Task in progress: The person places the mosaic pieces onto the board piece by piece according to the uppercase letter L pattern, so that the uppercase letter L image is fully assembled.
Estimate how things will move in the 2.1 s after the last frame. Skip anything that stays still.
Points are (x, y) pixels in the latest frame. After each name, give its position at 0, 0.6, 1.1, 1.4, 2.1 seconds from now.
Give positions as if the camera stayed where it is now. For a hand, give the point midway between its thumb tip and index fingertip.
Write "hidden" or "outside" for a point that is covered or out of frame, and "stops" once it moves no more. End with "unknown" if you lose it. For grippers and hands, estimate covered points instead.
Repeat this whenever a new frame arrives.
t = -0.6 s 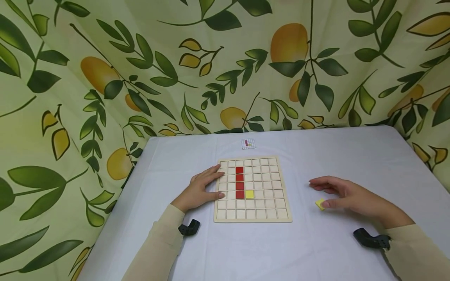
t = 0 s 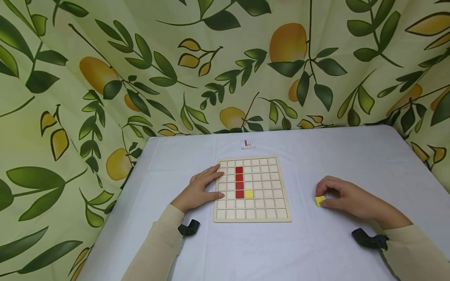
yellow square mosaic tile: (320, 201) (311, 196) (294, 198) (280, 197) (259, 194)
right hand: (323, 202) (314, 197) (296, 198) (283, 198) (261, 193)

